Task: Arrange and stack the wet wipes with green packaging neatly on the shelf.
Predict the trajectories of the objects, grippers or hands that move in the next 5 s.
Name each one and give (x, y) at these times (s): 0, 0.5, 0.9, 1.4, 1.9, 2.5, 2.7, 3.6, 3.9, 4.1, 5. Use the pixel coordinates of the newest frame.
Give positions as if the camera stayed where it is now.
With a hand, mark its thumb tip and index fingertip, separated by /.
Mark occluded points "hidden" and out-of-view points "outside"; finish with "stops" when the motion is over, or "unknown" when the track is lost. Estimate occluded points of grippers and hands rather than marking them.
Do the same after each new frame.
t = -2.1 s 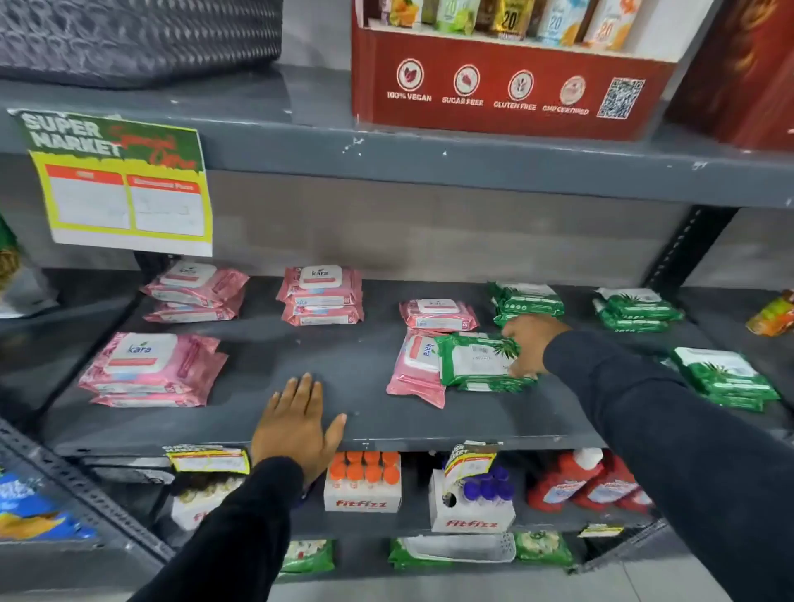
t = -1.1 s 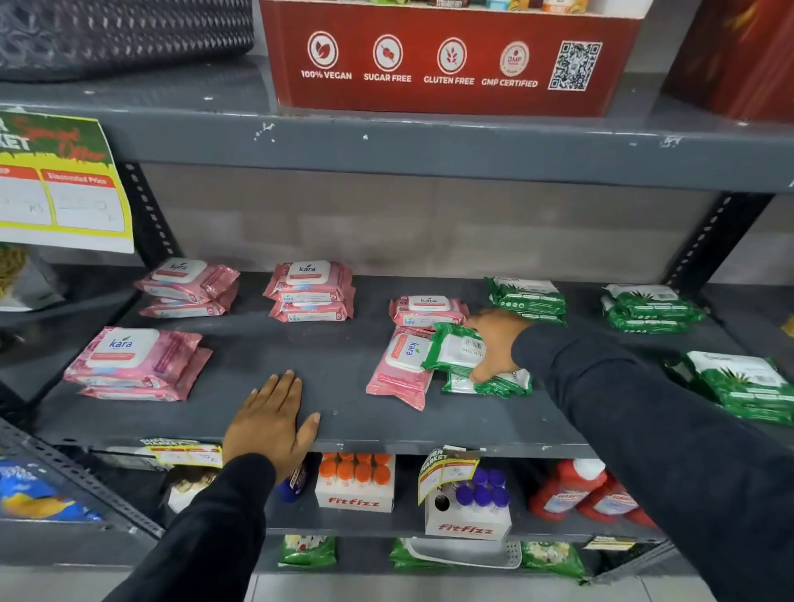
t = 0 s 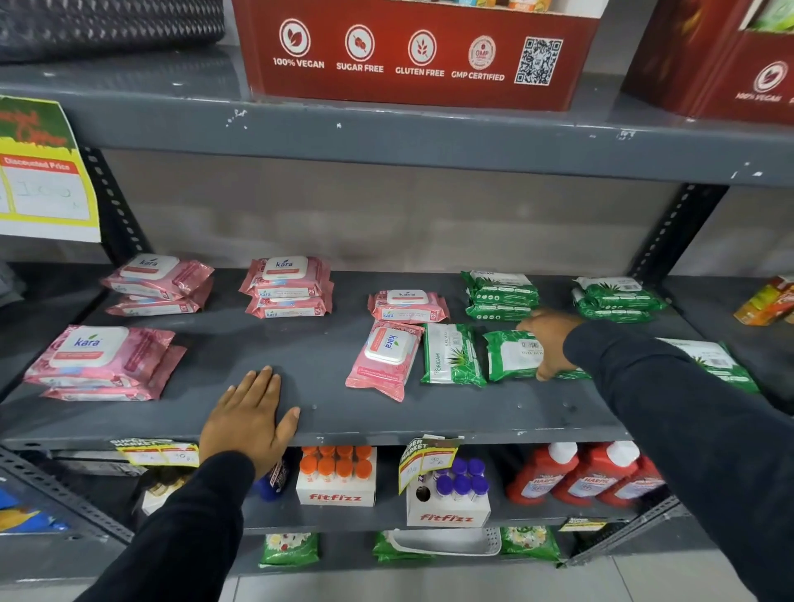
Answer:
green wet wipes pack: (531, 355) (530, 365) (537, 365) (534, 367) (524, 370) (536, 356) (532, 363) (543, 375) stops
green wet wipes pack: (452, 355) (452, 355) (452, 355) (452, 355) (452, 355) (452, 355) (452, 355) (456, 355) (445, 352) (447, 350) (526, 350)
right hand: (536, 378)/(518, 321) (537, 388)/(517, 334) (561, 331)/(550, 289) (510, 331)/(548, 327) (503, 367)/(514, 360) (508, 364)/(542, 356) (534, 386)/(534, 351) (435, 351)/(460, 336) (414, 368)/(442, 351) (425, 359)/(447, 350) (552, 360)/(516, 321)

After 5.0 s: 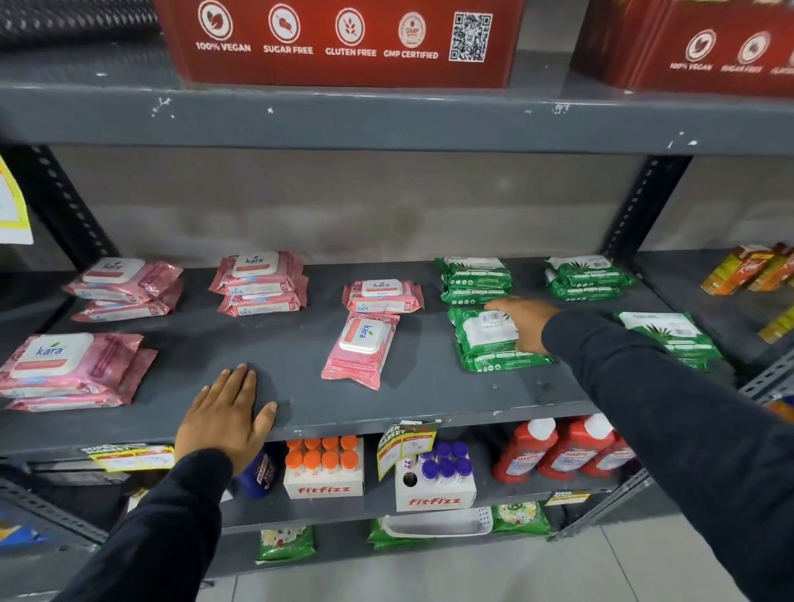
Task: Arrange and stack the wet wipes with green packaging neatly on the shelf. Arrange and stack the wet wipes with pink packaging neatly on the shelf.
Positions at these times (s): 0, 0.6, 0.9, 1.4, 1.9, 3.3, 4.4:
right hand: (524, 339)/(489, 303) (484, 346)/(499, 288) (496, 323)/(485, 289) (509, 356)/(489, 311) (497, 359)/(496, 304) (325, 338)/(370, 321) (368, 364)/(348, 337)

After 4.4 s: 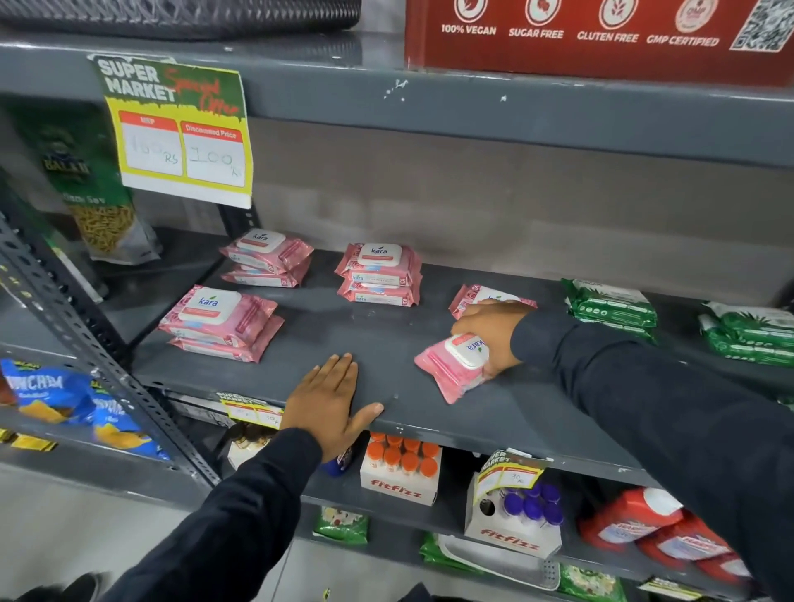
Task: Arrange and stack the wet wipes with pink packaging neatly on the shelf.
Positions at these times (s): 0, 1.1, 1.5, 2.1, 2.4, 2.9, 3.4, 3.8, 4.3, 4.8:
pink Kara wet wipes pack: (459, 362) (363, 354) (368, 353) (368, 353) (368, 353) (368, 353) (364, 354) (365, 368) (365, 364) (354, 364)
pink Kara wet wipes pack: (491, 300) (491, 300) (460, 301) (489, 313) stops
left hand: (374, 402)/(348, 359) (348, 407)/(304, 359) (348, 407)/(306, 358) (350, 407)/(306, 358) (350, 407)/(308, 358) (350, 407)/(308, 357) (350, 407)/(307, 358) (349, 409)/(306, 359) (354, 420)/(308, 358) (355, 419)/(306, 358)
right hand: (479, 378)/(460, 344) (358, 372)/(382, 342) (441, 315)/(448, 294) (486, 335)/(507, 312) (488, 333)/(508, 312) (490, 334)/(510, 313) (378, 364)/(387, 325) (397, 358)/(357, 345) (346, 346)/(387, 320) (363, 377)/(357, 319)

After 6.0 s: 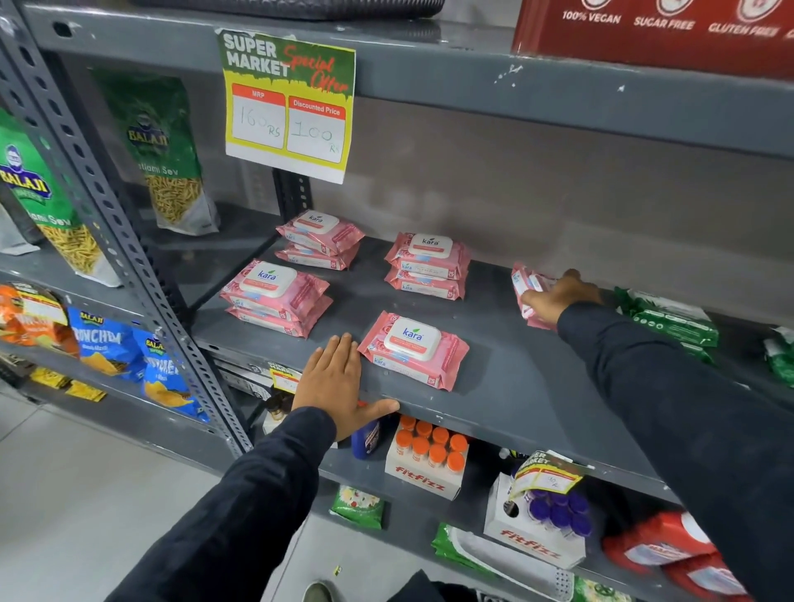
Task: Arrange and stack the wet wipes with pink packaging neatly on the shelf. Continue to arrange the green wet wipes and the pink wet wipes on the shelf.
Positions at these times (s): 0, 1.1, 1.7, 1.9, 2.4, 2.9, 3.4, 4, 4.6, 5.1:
pink Kara wet wipes pack: (538, 295) (430, 334) (428, 325) (426, 327) (425, 329) (432, 327) (411, 331) (416, 328) stops
left hand: (399, 403)/(355, 339) (398, 402)/(354, 338) (398, 403)/(354, 339) (399, 402)/(355, 339) (398, 403)/(354, 339) (399, 403)/(355, 339) (399, 403)/(354, 338) (399, 402)/(357, 336) (398, 402)/(355, 337) (456, 465)/(401, 408)
right hand: (526, 296)/(561, 290) (440, 313)/(411, 316) (436, 300)/(436, 281) (407, 310)/(429, 292) (460, 328)/(396, 325) (406, 339)/(441, 322) (397, 303)/(421, 288) (464, 329)/(445, 341) (478, 331)/(470, 340) outside

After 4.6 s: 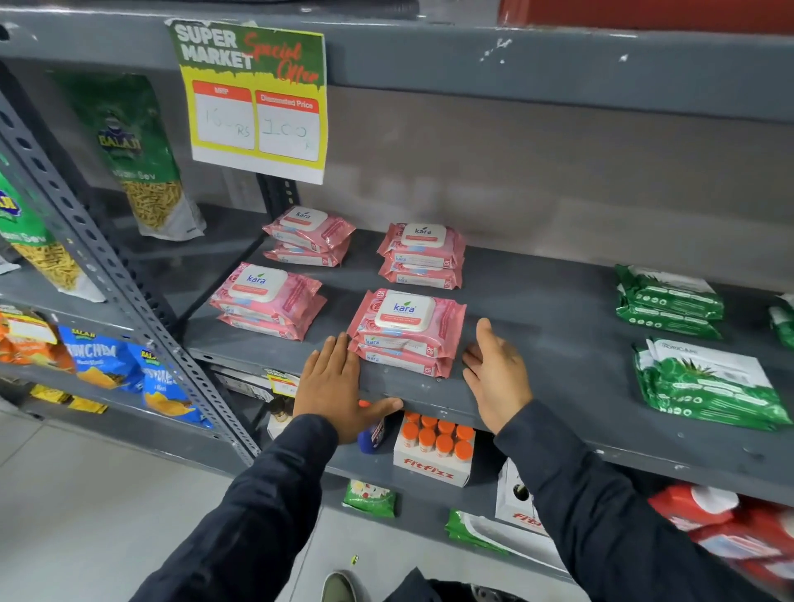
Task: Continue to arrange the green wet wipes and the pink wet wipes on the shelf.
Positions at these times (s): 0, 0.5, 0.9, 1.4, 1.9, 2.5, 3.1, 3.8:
left hand: (401, 400)/(352, 336) (464, 461)/(405, 406) (707, 414)/(658, 373) (702, 417)/(654, 371) (594, 402)/(558, 358) (588, 404)/(554, 360) (604, 410)/(559, 362) (432, 308)/(411, 285)
right hand: (478, 322)/(470, 332) outside (793, 409)/(778, 392) (757, 386)/(737, 359) (714, 375)/(702, 342) outside outside (527, 391)/(529, 361)

